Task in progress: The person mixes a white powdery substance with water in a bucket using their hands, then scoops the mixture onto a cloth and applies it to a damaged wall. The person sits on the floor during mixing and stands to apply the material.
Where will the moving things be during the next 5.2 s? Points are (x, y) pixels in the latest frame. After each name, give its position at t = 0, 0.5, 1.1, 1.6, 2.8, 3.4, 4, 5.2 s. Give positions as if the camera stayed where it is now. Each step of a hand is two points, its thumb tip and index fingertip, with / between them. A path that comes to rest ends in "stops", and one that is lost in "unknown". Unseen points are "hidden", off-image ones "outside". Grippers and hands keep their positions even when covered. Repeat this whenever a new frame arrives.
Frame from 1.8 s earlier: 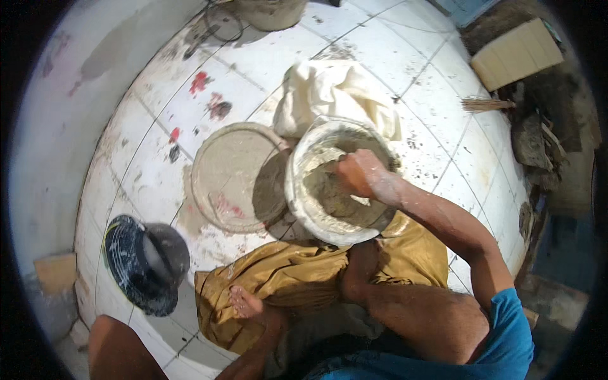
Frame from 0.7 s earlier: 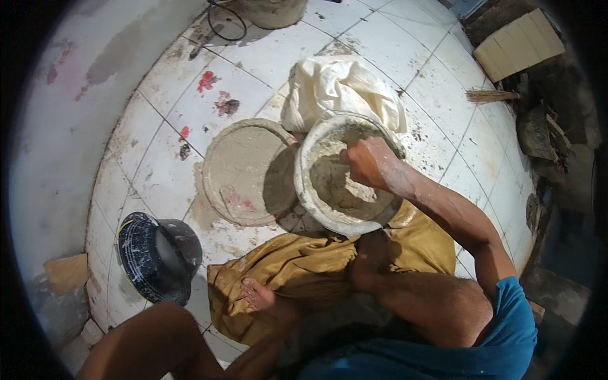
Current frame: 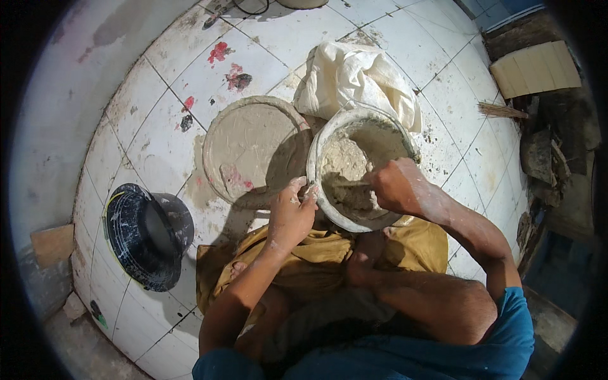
plaster-covered scraper: (350, 184) (366, 176) (345, 191) (359, 184) (356, 176) (360, 181) (366, 182) (373, 167)
left hand: (313, 190)/(310, 183) (317, 191)/(313, 185) (316, 194)/(310, 184) (315, 194)/(306, 182) (321, 194)/(309, 182) (316, 196)/(308, 184) (315, 197)/(309, 185) (238, 195)/(232, 185)
right hand: (379, 187)/(376, 183) (363, 165)/(364, 163) (356, 187)/(349, 170) (372, 164)/(373, 161) (370, 158)/(363, 147) (378, 173)/(370, 162) (368, 165)/(373, 161) (390, 177)/(383, 173)

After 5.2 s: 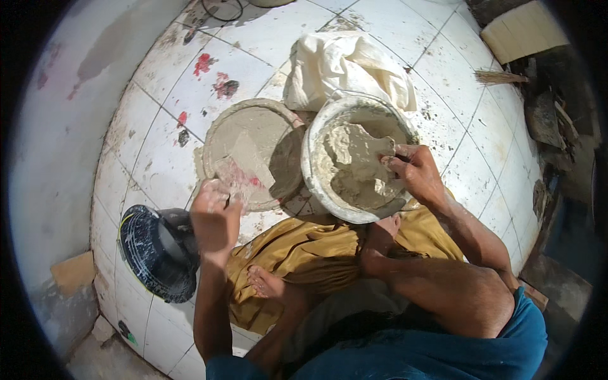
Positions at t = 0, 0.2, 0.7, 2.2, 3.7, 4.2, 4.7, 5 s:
plaster-covered scraper: (369, 152) (368, 136) (379, 150) (368, 146) (369, 157) (352, 178) stops
red-stained scraper: (243, 169) (345, 184) (365, 152) (353, 151) (330, 167) (258, 156) (259, 161) (256, 162)
left hand: (239, 198)/(232, 190) (335, 222)/(324, 204) (367, 191)/(359, 174) (349, 176)/(343, 154) (305, 199)/(300, 189) (239, 182)/(237, 177) stops
right hand: (388, 160)/(380, 156) (388, 158)/(380, 154) (391, 173)/(388, 164) (393, 186)/(377, 173) (384, 133)/(382, 132) (374, 182)/(368, 173) (365, 176)/(357, 163) (362, 174)/(357, 163)

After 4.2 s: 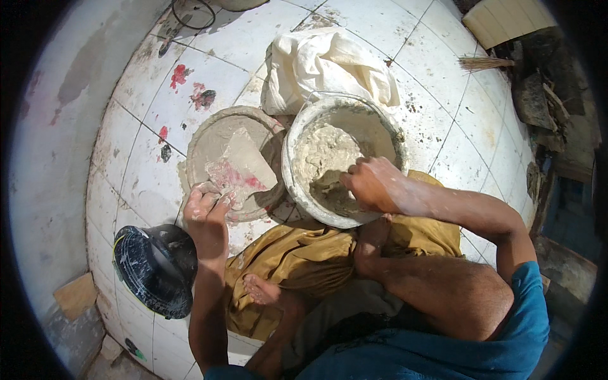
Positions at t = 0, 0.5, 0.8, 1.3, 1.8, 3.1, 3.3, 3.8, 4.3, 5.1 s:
plaster-coated bucket: (345, 161) (345, 161) (345, 161) (345, 161) (345, 161) (345, 161) (345, 161) (345, 161) (359, 169) (540, 150)
plaster-covered scraper: (339, 183) (335, 187) (335, 185) (335, 170) (336, 181) (366, 136) (374, 133) (407, 139) (536, 273) (583, 244)
red-stained scraper: (241, 169) (243, 173) (241, 174) (246, 173) (250, 175) (319, 160) (313, 166) (313, 166) (353, 154) (532, 144)
left hand: (225, 197)/(222, 193) (230, 197)/(222, 187) (230, 196)/(221, 189) (238, 195)/(227, 182) (239, 199)/(226, 185) (313, 178)/(304, 160) (308, 148)/(290, 125) (327, 105)/(307, 120) (371, 148)/(344, 169) (544, 163)/(534, 163)
right hand: (363, 186)/(356, 177) (352, 180)/(343, 168) (350, 179)/(343, 167) (350, 181)/(341, 166) (349, 189)/(348, 180) (388, 144)/(389, 145) (396, 147)/(399, 147) (419, 159)/(417, 156) (539, 283)/(532, 284) (583, 262)/(580, 256)

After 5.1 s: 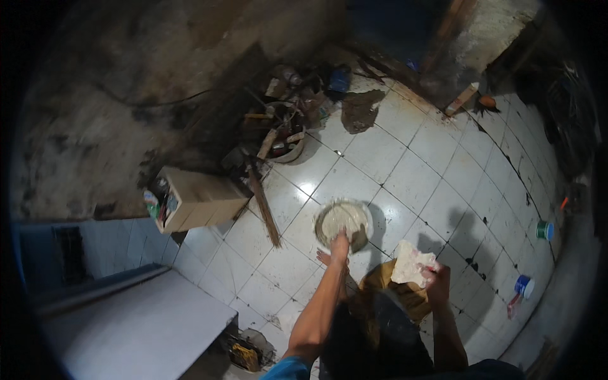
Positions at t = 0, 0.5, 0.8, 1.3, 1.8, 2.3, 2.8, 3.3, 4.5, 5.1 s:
plaster-coated bucket: (343, 225) (352, 156) (352, 143) stops
plaster-covered scraper: (412, 264) (410, 184) (408, 155) (395, 148) (385, 146) (376, 148) (356, 153) (363, 165) (367, 153) (379, 103)
red-stained scraper: (339, 223) (349, 155) (342, 160) (347, 174) (345, 171) (339, 163) (342, 155) (346, 164) (337, 139) (324, 113)
left hand: (353, 229)/(353, 231) (351, 157)/(354, 161) (333, 152)/(328, 151) (347, 174)/(342, 177) (330, 169)/(324, 172) (342, 162)/(334, 165) (344, 155)/(341, 155) (345, 170)/(346, 164) (327, 140)/(327, 138) (314, 120)/(313, 115)
right hand: (427, 268)/(424, 262) (422, 191)/(420, 186) (420, 163)/(418, 158) (405, 151)/(402, 152) (391, 148)/(390, 149) (379, 148)/(379, 149) (361, 153)/(362, 154) (375, 163)/(374, 163) (380, 149)/(377, 148) (390, 110)/(388, 102)

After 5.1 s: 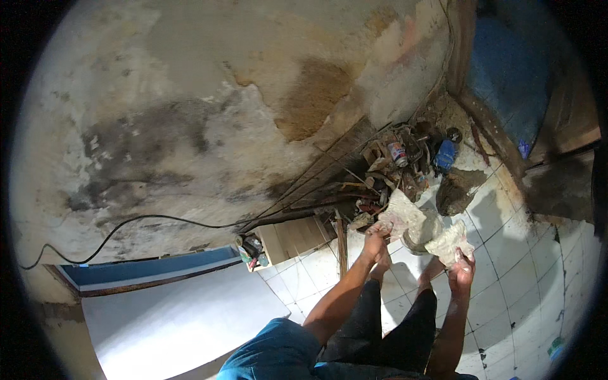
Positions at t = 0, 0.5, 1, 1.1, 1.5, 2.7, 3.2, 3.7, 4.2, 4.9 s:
plaster-covered scraper: (449, 243) (326, 142) (255, 146) (279, 164) (306, 126) (286, 143) (253, 96) (230, 102) (292, 112) (249, 59)
red-stained scraper: (401, 215) (356, 225) (327, 229) (324, 225) (311, 227) hidden (302, 211) (309, 216) (304, 216) (287, 220)
left hand: (388, 227)/(389, 219) (335, 242)/(341, 233) (317, 244)/(323, 237) (315, 242)/(321, 234) (312, 239)/(317, 229) (300, 234)/(307, 226) (297, 226)/(301, 219) (290, 234)/(296, 227) (296, 227)/(302, 216) (286, 222)/(293, 213)
right hand: (453, 259)/(458, 243) (325, 167)/(331, 154) (252, 168)/(262, 153) (279, 167)/(288, 161) (316, 123)/(318, 128) (297, 145)/(301, 147) (265, 113)/(269, 106) (234, 133)/(231, 109) (302, 110)/(304, 115) (258, 75)/(271, 57)

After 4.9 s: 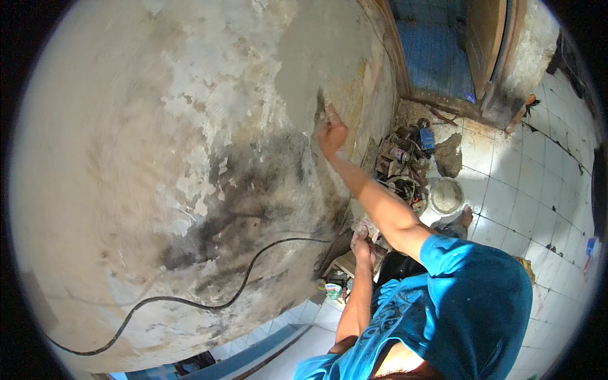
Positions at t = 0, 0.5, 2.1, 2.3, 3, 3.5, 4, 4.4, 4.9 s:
plaster-covered scraper: (321, 107) (312, 172) (495, 139) (504, 129) (504, 142) (501, 156) (449, 140) (344, 123) (364, 127)
red-stained scraper: (366, 227) (363, 206) (482, 132) (489, 130) (514, 166) (509, 175) (409, 189) (377, 231) (366, 222)
left hand: (367, 228)/(367, 221) (352, 227)/(353, 222) (476, 164)/(475, 146) (478, 167)/(480, 147) (486, 177)/(504, 156) (482, 183)/(496, 160) (399, 207)/(395, 199) (370, 243)/(367, 240) (358, 234)/(357, 235)
right hand: (331, 116)/(336, 103) (322, 187)/(317, 173) (508, 145)/(502, 138) (519, 135)/(513, 127) (509, 126)/(501, 125) (506, 144)/(500, 141) (464, 136)/(455, 133) (349, 129)/(352, 122) (362, 125)/(362, 126)

